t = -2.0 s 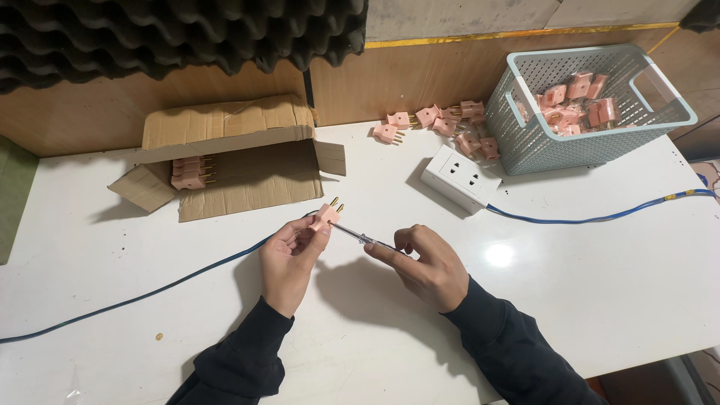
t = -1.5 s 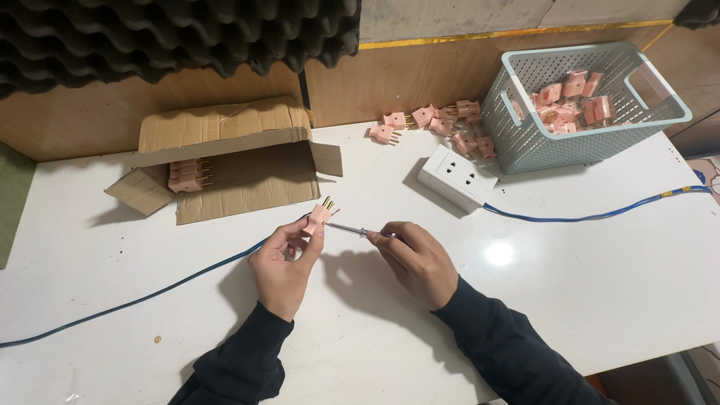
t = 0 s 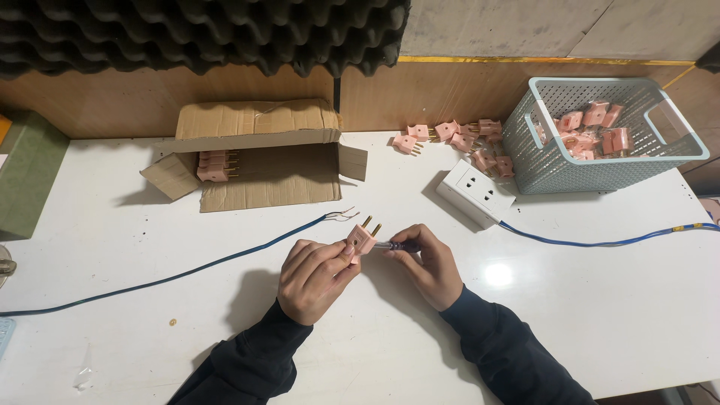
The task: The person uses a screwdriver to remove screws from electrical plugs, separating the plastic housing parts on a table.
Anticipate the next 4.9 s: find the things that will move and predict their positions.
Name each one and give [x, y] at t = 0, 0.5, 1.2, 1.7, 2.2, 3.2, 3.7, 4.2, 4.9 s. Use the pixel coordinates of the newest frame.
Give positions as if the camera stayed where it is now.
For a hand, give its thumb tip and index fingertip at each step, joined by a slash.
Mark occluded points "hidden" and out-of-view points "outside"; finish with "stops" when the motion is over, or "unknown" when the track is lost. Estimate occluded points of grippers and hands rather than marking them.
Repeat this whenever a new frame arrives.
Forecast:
pink two-pin plug: [360, 240] [360, 240] [362, 243] [360, 241] [362, 243] [339, 218] [342, 216] [345, 220] [346, 222]
left hand: [357, 244]/[354, 253] [358, 246]/[354, 252] [362, 250]/[357, 256] [356, 245]/[353, 254] [352, 252]/[352, 258] [342, 232]/[326, 235] [343, 230]/[340, 218] [350, 236]/[341, 231] [348, 240]/[339, 233]

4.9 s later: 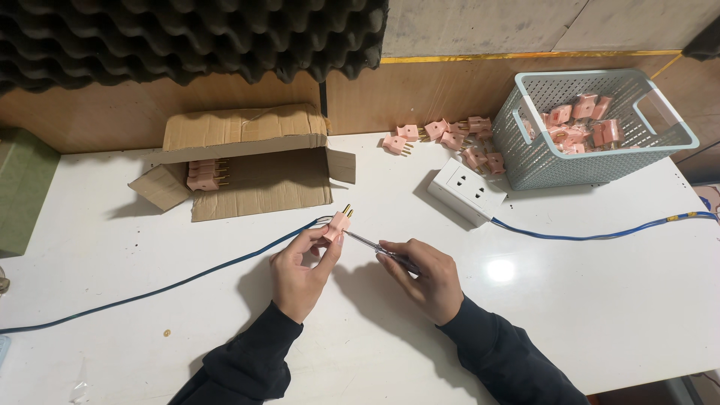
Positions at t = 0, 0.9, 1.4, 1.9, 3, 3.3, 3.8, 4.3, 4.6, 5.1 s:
clear-handled tester screwdriver: [382, 251] [394, 221] stops
pink two-pin plug: [338, 225] [341, 230] [341, 226] [274, 191] hidden hidden hidden hidden hidden hidden
pink two-pin plug: [395, 145] [395, 145] [395, 145] [395, 145] [395, 145] [395, 145] [395, 145] [395, 157] [392, 172] [390, 236]
left hand: [340, 243]/[332, 236] [336, 241]/[329, 237] [324, 235]/[309, 207] [311, 232]/[290, 207] [311, 237]/[297, 215] [311, 246]/[289, 217] [317, 235]/[298, 209] [347, 241]/[343, 215] [382, 238]/[358, 195] [389, 252]/[381, 225]
right hand: [382, 259]/[381, 250] [400, 228]/[400, 206] [344, 236]/[348, 210] [276, 197]/[284, 175] [239, 138]/[263, 139] [250, 168]/[248, 159] [390, 172]/[387, 158] [391, 158]/[392, 134] [384, 182]/[387, 178] [391, 222]/[391, 239]

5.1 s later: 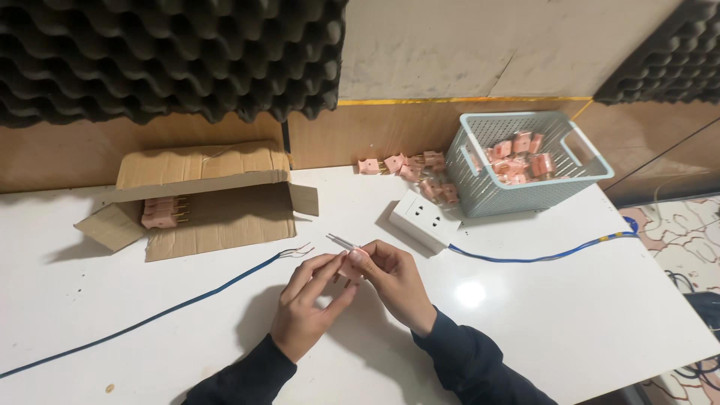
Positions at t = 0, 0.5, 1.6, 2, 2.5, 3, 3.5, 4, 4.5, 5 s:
clear-handled tester screwdriver: [344, 243] [360, 250] [400, 222] [399, 230] [364, 270] [357, 275] [359, 272] [343, 280] stops
pink two-pin plug: [351, 267] [329, 254] [327, 288] [326, 291] [334, 294] stops
left hand: [351, 283]/[341, 256] [327, 268]/[320, 244] [324, 312]/[335, 262] [331, 302]/[331, 278] [346, 305]/[334, 286] [350, 304]/[328, 291] [349, 308]/[327, 295] [348, 308]/[326, 297] [347, 300]/[324, 289] [347, 304]/[326, 297]
right hand: [351, 253]/[352, 269] [368, 257]/[372, 250] [399, 222]/[402, 214] [405, 224]/[409, 202] [360, 275]/[368, 250] [349, 284]/[363, 255] [349, 279]/[359, 253] [334, 287]/[332, 271] [369, 280]/[345, 264] [351, 285]/[346, 266]

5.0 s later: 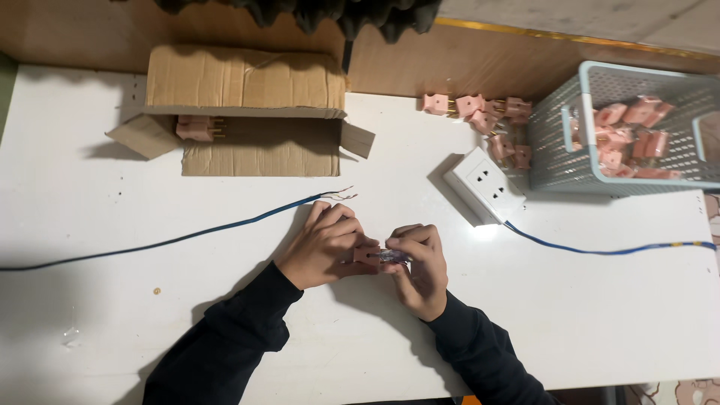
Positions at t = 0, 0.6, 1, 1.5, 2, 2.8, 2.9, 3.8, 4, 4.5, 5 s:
clear-handled tester screwdriver: [388, 256] [394, 261] [398, 255] [396, 255] [395, 262] [385, 256] [382, 256] [394, 258] [411, 246] [416, 233] [394, 246]
pink two-pin plug: [367, 255] [368, 257] [366, 256] [366, 257] [366, 257] [351, 252] [345, 250] [363, 250] [362, 243] [353, 235] [349, 239]
left hand: [379, 268]/[360, 254] [379, 272]/[372, 250] [378, 270]/[372, 248] [380, 274]/[373, 247] [378, 275]/[374, 244] [373, 273]/[370, 232] [354, 272]/[363, 231] [363, 262]/[372, 231] [362, 259]/[365, 222] [349, 233]/[356, 209] [343, 230]/[353, 229]
right hand: [393, 263]/[392, 243] [397, 264]/[395, 241] [405, 257]/[401, 234] [408, 255]/[401, 235] [403, 263]/[400, 241] [380, 267]/[389, 240] [380, 266]/[386, 252] [397, 264]/[401, 240] [431, 248]/[440, 222] [426, 228]/[434, 197] [407, 247]/[413, 232]

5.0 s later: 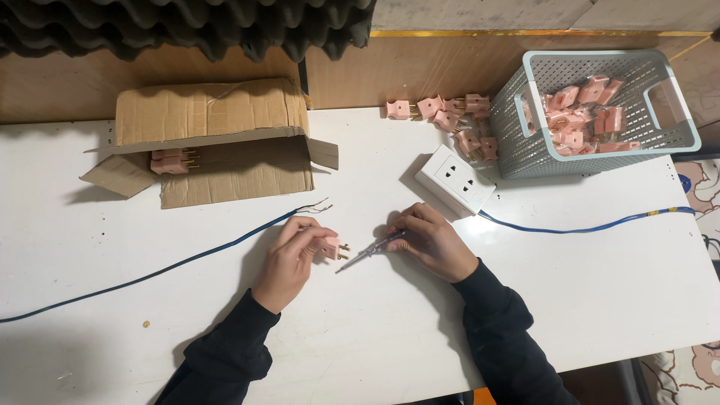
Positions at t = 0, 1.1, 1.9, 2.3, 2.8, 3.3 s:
clear-handled tester screwdriver: [374, 249] [396, 209] [404, 276] [376, 271] [432, 281] [421, 281]
pink two-pin plug: [328, 247] [352, 265] [348, 270] [349, 269] [390, 247] [358, 264]
pink plug housing half: hidden hidden hidden hidden [354, 261] [327, 258]
left hand: [320, 239]/[331, 237] [352, 275]/[359, 248] [336, 276]/[345, 230] [349, 270]/[348, 231] [366, 283]/[365, 241] [329, 249]/[337, 238]
right hand: [385, 248]/[391, 233] [414, 217]/[419, 201] [342, 264]/[368, 256] [353, 268]/[358, 257] [400, 245]/[389, 235] [406, 244]/[383, 247]

